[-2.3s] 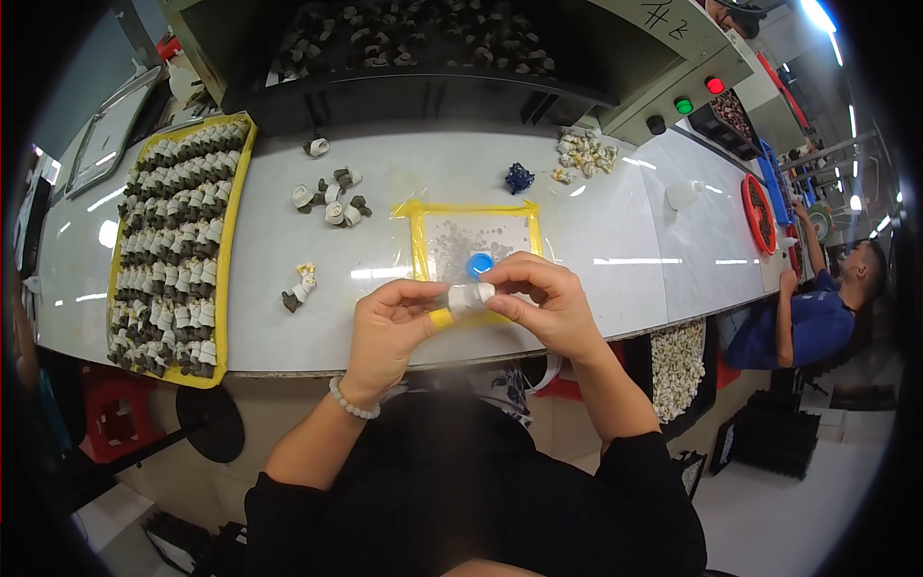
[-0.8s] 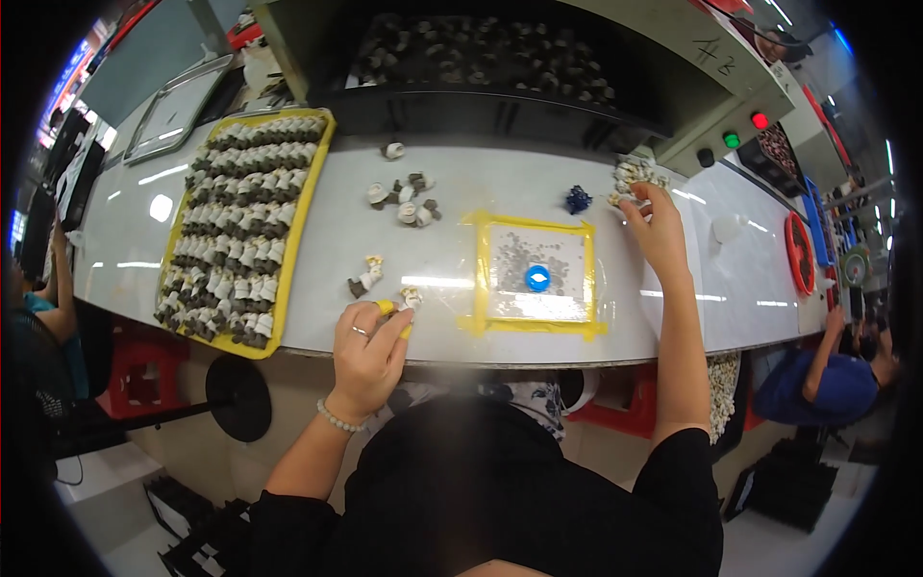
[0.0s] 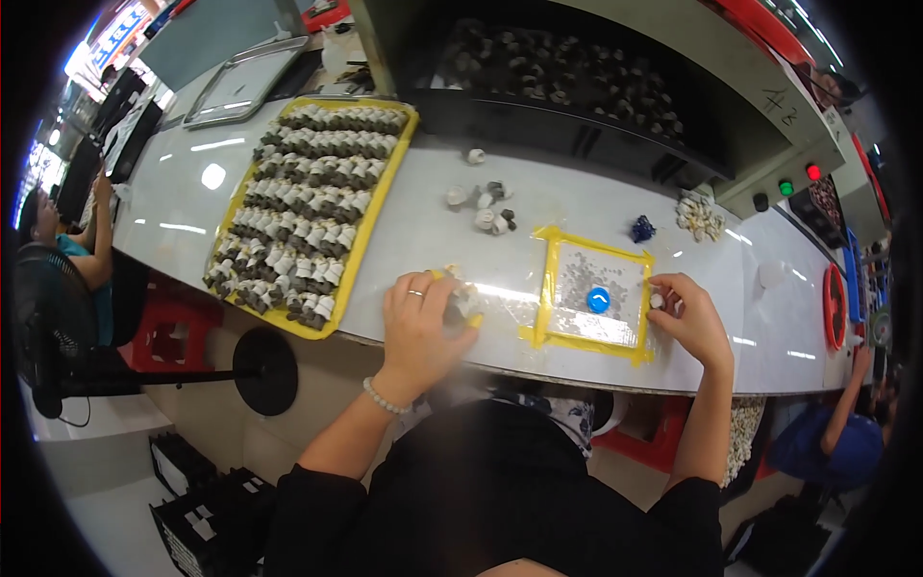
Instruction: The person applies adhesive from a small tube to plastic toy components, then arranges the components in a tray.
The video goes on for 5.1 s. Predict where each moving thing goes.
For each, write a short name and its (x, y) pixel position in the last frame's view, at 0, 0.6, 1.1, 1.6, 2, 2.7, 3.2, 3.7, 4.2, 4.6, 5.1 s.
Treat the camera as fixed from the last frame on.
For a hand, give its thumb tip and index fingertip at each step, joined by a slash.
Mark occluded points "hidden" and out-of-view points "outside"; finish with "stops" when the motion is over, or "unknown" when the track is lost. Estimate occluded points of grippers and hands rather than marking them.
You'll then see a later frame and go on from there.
yellow tray of figurines: (307, 211) (307, 211) (307, 211) (307, 211) (307, 211) (291, 220) (304, 222) (237, 248) (174, 225) (160, 205) (140, 220)
left hand: (467, 322)/(455, 285) (464, 322)/(460, 296) (468, 318)/(459, 291) (461, 327)/(442, 294) (375, 278)/(362, 243) (273, 322)/(238, 318) (261, 316)/(263, 304) (201, 336)/(201, 315) (150, 298)/(151, 285) (141, 250)/(130, 252) (263, 116)/(258, 113)
right hand: (655, 318)/(654, 289) (651, 305)/(656, 286) (654, 303)/(657, 286) (656, 305)/(660, 288) (656, 304)/(661, 288) (657, 302)/(661, 288) (656, 297)/(660, 285) (660, 297)/(663, 284) (665, 307)/(672, 284) (673, 341)/(693, 308) (668, 353)/(684, 322)

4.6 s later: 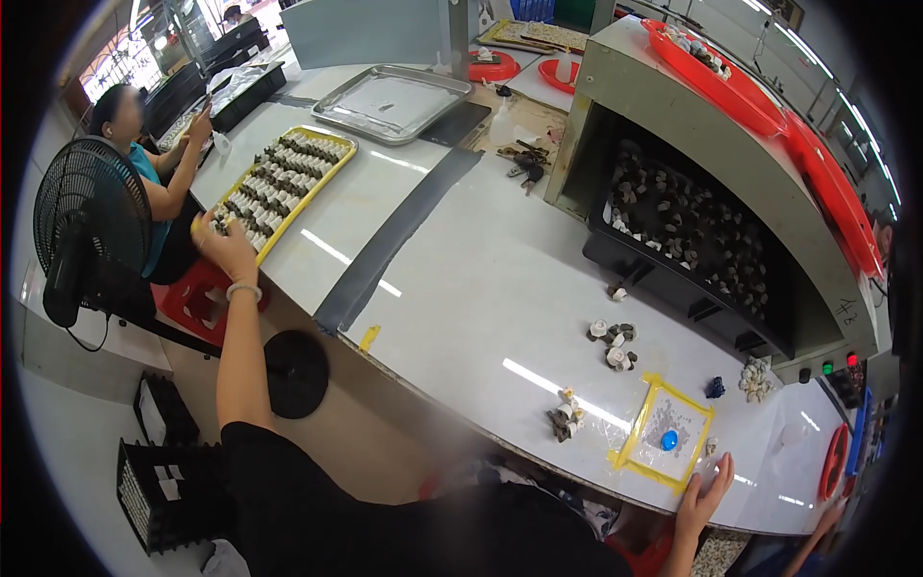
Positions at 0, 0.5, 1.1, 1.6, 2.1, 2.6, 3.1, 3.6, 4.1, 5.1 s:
paper-lined metal tray: (391, 101) (392, 102) (396, 72) (378, 102) (443, 351) (441, 313) (428, 293) (456, 300) (467, 298) (467, 298)
left hand: (233, 218)/(220, 213) (407, 145)/(400, 138) (375, 92)/(376, 88) (274, 175)/(277, 156) (331, 439)/(331, 439) (303, 346)/(311, 344) (296, 341)/(309, 331) (360, 365)/(379, 331) (556, 436)/(559, 410) (543, 428)/(554, 412)
right hand: (701, 479)/(727, 456) (695, 488)/(717, 466) (693, 491)/(714, 467) (693, 481)/(713, 457) (694, 474)/(713, 451) (692, 474)/(711, 454) (690, 479)/(707, 459) stops

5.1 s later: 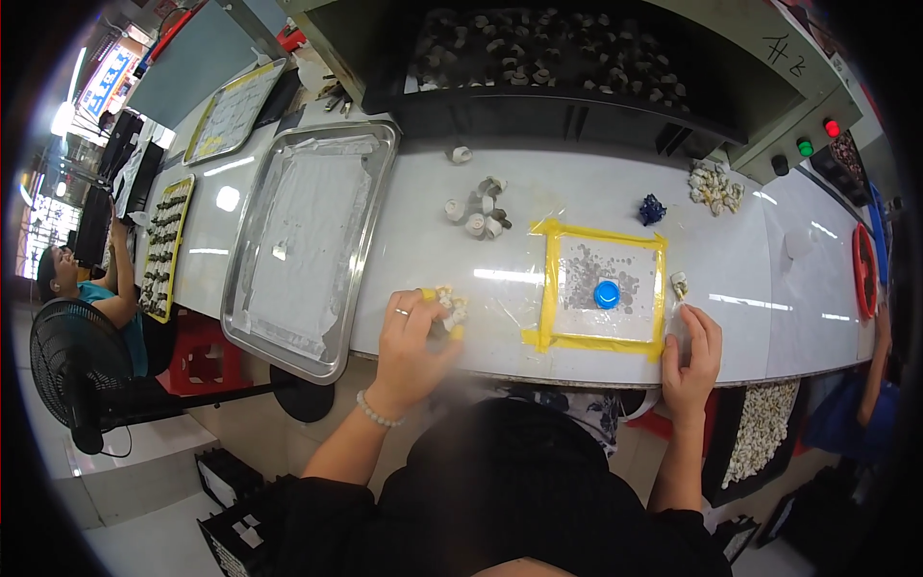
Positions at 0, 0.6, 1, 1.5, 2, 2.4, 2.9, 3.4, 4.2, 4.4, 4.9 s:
assembled white and olive figurine: (451, 314) (375, 146) (380, 151) stops
assembled white and olive figurine: (440, 299) (364, 142) (371, 144) stops
small white figurine head: (679, 286) (679, 286) (679, 286) (679, 286) (679, 286) (681, 278) (616, 294) (615, 291) (586, 326) (583, 340) (337, 151)
white and olive figurine body: (454, 211) (454, 211) (454, 211) (460, 208) (490, 279) (505, 302) (565, 322) (560, 319) (566, 326) (567, 339) (326, 161)
left hand: (448, 331)/(440, 311) (381, 148)/(366, 143) (392, 162)/(375, 143) (476, 251)/(482, 220) (489, 308)/(507, 284) (498, 314)/(504, 286) (558, 342)/(561, 311) (556, 336)/(558, 306) (552, 337)/(558, 314) (545, 343)/(552, 322) (325, 169)/(320, 158)

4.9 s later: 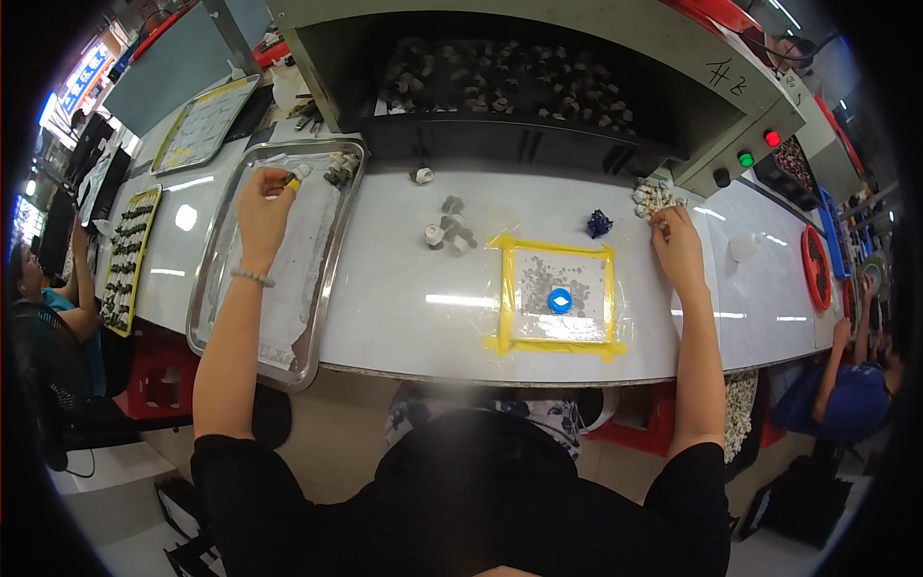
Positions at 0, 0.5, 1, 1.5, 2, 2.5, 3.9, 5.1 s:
small white figurine head: (304, 169) (325, 162) (337, 160) stops
white and olive figurine body: (294, 177) (318, 174) (328, 173) stops
small white figurine head: (658, 213) (637, 278) (600, 293) (591, 304) (569, 295) (569, 297) (536, 329) hidden
white and olive figurine body: (434, 235) (434, 235) (433, 237) (472, 320) (481, 329) (516, 325) (516, 335) hidden
left hand: (291, 186)/(287, 176) (313, 182)/(311, 172) (429, 251)/(435, 229) (452, 343)/(477, 329) (478, 343)/(479, 311) (515, 334)/(516, 309) (499, 343)/(502, 322) (348, 186)/(343, 152)
right hand: (656, 231)/(656, 220) (635, 291)/(634, 266) (609, 300)/(609, 289) (593, 313)/(593, 297) (573, 306)/(568, 291) (575, 308)/(571, 290) (602, 273)/(597, 257) (618, 299)/(619, 279)

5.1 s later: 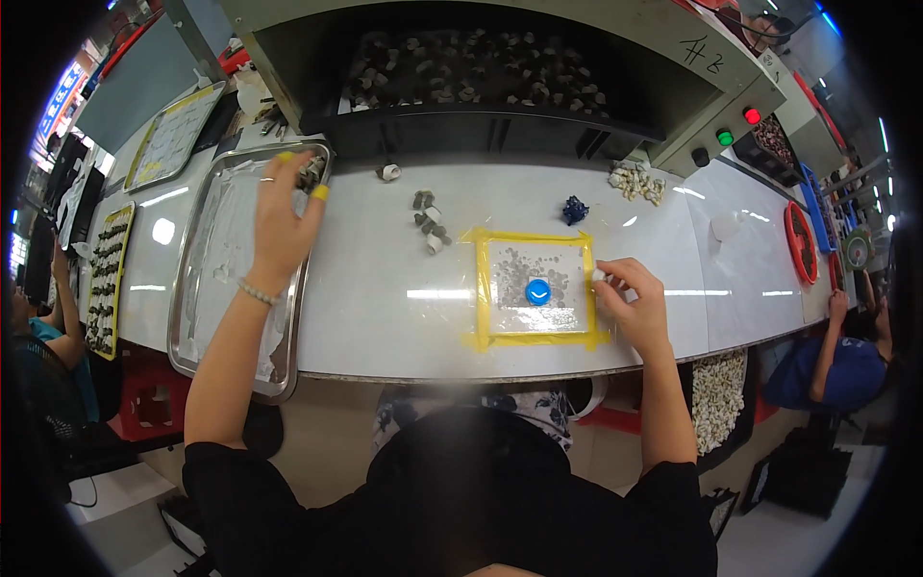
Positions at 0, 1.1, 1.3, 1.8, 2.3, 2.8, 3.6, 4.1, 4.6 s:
translucent glue bottle: (723, 226) (723, 226) (723, 226) (723, 226) (723, 226) (723, 226) (712, 230) (637, 298) (592, 305)
small white figurine head: (598, 276) (540, 289) (548, 289) (525, 319) (516, 332) (500, 311) (467, 279) (470, 285) (467, 287)
white and olive figurine body: (437, 239) (452, 323) (457, 332) (501, 322) (502, 335) (490, 319) (464, 299) stops
left hand: (314, 189)/(306, 154) (448, 345)/(463, 315) (466, 354)/(476, 318) (495, 343)/(497, 282) (494, 353)/(503, 288) (486, 335)/(489, 287) (444, 293)/(476, 274) (447, 301)/(477, 279) (444, 308)/(478, 283)
right hand: (600, 287)/(599, 266) (551, 297)/(542, 280) (553, 303)/(545, 281) (531, 328)/(523, 304) (525, 340)/(512, 319) (624, 285)/(624, 261) (714, 228)/(718, 222) (629, 307)/(626, 281) (584, 323)/(593, 294)

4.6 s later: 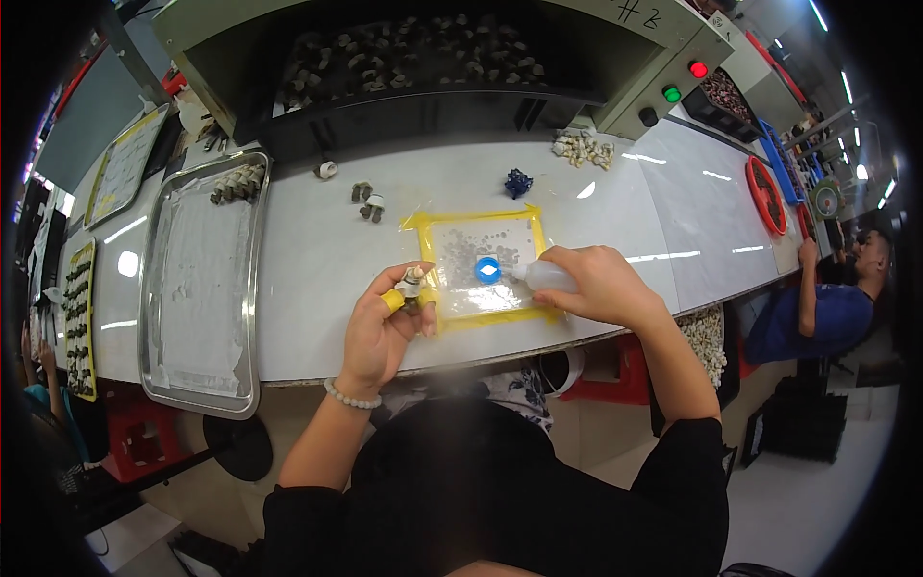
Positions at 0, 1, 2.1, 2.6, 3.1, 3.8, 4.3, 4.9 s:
translucent glue bottle: (548, 277) (543, 274) (675, 187) stops
small white figurine head: (415, 274) (418, 273) (422, 268) (434, 297) (442, 297) (438, 309) (262, 292) (207, 190)
white and olive figurine body: (410, 293) (412, 293) (411, 284) (416, 302) (421, 295) (420, 313) (253, 312) (201, 201)
left hand: (394, 298)/(426, 269) (397, 297)/(425, 268) (390, 284)/(415, 266) (397, 304)/(425, 285) (420, 302)/(430, 284) (405, 309)/(428, 291) (256, 322)/(255, 287) (206, 201)/(199, 187)
right hand: (543, 297)/(551, 266) (545, 294)/(551, 265) (677, 184)/(703, 174) (446, 313)/(422, 279) (445, 307)/(432, 280) (453, 310)/(429, 291) (561, 145)/(586, 125) (577, 179)/(584, 159)

